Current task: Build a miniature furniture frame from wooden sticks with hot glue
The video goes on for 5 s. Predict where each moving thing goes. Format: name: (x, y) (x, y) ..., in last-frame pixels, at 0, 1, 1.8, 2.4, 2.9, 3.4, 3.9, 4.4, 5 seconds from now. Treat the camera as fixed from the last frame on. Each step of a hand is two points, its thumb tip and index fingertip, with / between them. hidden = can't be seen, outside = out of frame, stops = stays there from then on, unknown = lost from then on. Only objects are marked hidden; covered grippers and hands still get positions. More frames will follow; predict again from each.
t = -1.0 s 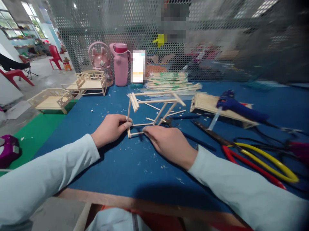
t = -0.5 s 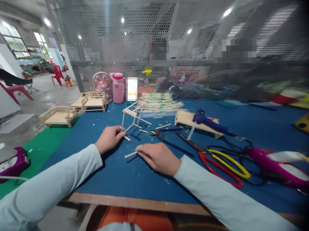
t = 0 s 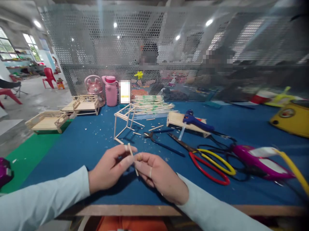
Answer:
short wooden stick: (133, 160) (146, 154) (144, 159) (148, 162) (152, 167) (150, 166) (149, 155) (145, 158) (146, 162)
red and yellow scissors: (200, 157) hidden (169, 177) (168, 180) (170, 187) (172, 183) (179, 175) (163, 177) (165, 181)
left hand: (130, 154)/(133, 152) (151, 153)/(153, 162) (151, 157)/(150, 174) (154, 162)/(153, 178) (153, 168)/(153, 184) (148, 168)/(144, 181) (149, 155)/(154, 165) (148, 160)/(153, 167) (150, 163)/(156, 172)

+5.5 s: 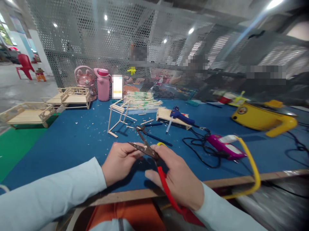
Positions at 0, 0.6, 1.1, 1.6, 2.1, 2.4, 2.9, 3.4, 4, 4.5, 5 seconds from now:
wooden stick frame: (120, 117) (120, 117) (120, 117) (120, 117) (120, 117) (120, 117) (120, 117) (120, 117) (122, 115) (133, 117) (124, 114)
short wooden stick: (141, 148) (143, 151) (143, 150) (143, 152) (145, 150) (145, 150) (144, 153) (136, 136) (129, 124) (141, 120) (142, 138)
red and yellow scissors: (159, 164) (163, 168) (160, 167) (162, 168) (165, 168) (167, 164) (193, 160) (188, 148) stops
left hand: (143, 151)/(150, 155) (144, 153)/(152, 160) (144, 152)/(153, 155) (143, 154)/(154, 157) (146, 152)/(151, 154) (146, 152)/(150, 158) (144, 155)/(151, 148) (138, 138)/(141, 138) (112, 130)/(113, 125) (124, 129)/(128, 129) (121, 127)/(124, 127)
right hand: (144, 170)/(146, 153) (148, 184)/(149, 154) (143, 174)/(147, 152) (146, 176)/(149, 153) (152, 164)/(153, 164) (157, 168)/(157, 155) (191, 158)/(189, 155) (139, 143)/(134, 142) (124, 127)/(125, 127) (137, 123)/(138, 122) (139, 138)/(141, 138)

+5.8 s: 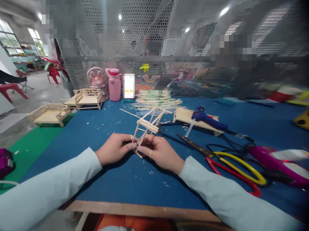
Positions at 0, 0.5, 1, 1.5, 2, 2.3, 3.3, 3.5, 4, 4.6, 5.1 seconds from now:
wooden stick frame: (147, 128) (148, 127) (140, 112) (130, 114) (139, 144) (138, 143) (150, 154) (149, 154) (142, 137) (138, 132) (138, 132)
short wooden stick: (141, 141) (141, 143) (141, 154) (189, 131) (185, 134) (176, 130) (140, 138) (142, 132) (187, 125) (135, 148) (138, 148)
left hand: (136, 145)/(143, 144) (136, 146)/(141, 145) (129, 131)/(132, 131) (124, 124)/(123, 122) (125, 140)/(125, 137) (120, 141)/(113, 144) (129, 145)/(129, 133) (129, 144)/(129, 142) (122, 137)/(121, 138) (127, 152)/(127, 147) (130, 150)/(129, 151)
right hand: (138, 147)/(139, 148) (138, 150)/(139, 151) (146, 156)/(141, 157) (182, 133)/(179, 132) (182, 138)/(176, 138) (169, 132)/(169, 136) (149, 136)/(150, 138) (150, 132)/(150, 134) (184, 131)/(182, 132) (145, 147)/(146, 150) (148, 147)/(148, 150)

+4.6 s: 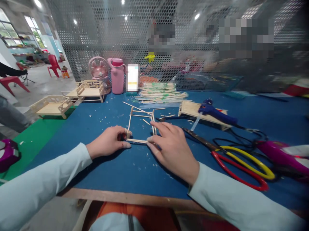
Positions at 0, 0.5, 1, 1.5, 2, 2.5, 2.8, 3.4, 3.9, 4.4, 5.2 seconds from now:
short wooden stick: (139, 141) (142, 141) (143, 138) (143, 139) (144, 140) (143, 139) (143, 138) (140, 139) (145, 132) (146, 125) (147, 127)
left hand: (130, 145)/(130, 140) (134, 143)/(133, 144) (134, 142)/(132, 143) (135, 141)/(131, 144) (135, 141)/(131, 144) (135, 141)/(131, 144) (134, 141)/(131, 144) (134, 144)/(129, 144) (135, 135)/(129, 139) (137, 132)/(129, 137) (138, 132)/(130, 138)
right hand: (149, 140)/(150, 143) (152, 140)/(152, 143) (153, 140)/(151, 142) (152, 140)/(150, 135) (158, 141)/(156, 140) (158, 141)/(156, 143) (153, 142)/(153, 141) (149, 137)/(149, 141) (172, 117)/(165, 113) (162, 123)/(162, 118) (160, 123)/(160, 118)

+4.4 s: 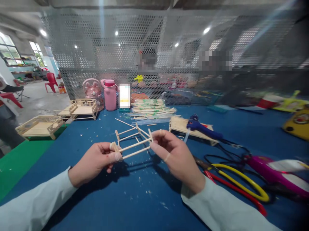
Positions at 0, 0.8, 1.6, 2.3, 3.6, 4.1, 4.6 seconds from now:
left hand: (126, 154)/(118, 159) (126, 155)/(119, 161) (121, 150)/(118, 159) (121, 150)/(120, 147) (122, 150)/(116, 153) stops
right hand: (150, 143)/(150, 137) (148, 143)/(148, 137) (148, 146)/(149, 134) (147, 148)/(151, 130) (144, 150)/(142, 143) (144, 148)/(144, 144) (144, 148)/(145, 145)

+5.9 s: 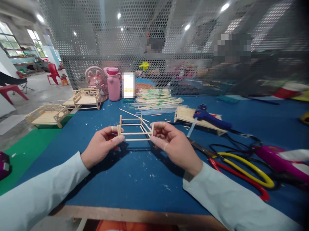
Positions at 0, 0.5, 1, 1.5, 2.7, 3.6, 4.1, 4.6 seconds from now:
short wooden stick: (136, 133) (136, 135) (137, 134) (136, 135) (135, 134) (142, 136) (142, 139) (143, 140)
blue hot glue gun: (209, 117) (209, 117) (209, 117) (209, 117) (209, 117) (204, 116) (203, 116) hidden
left hand: (127, 137)/(124, 133) (128, 137)/(125, 140) (128, 140)/(126, 136) (127, 136)/(124, 140) (127, 133)/(125, 138) (129, 144)/(129, 137) (131, 146)/(132, 136) (130, 146)/(132, 137)
right hand: (150, 137)/(151, 127) (149, 136)/(150, 131) (151, 136)/(151, 128) (149, 133)/(150, 133) (148, 133)/(148, 131) unknown

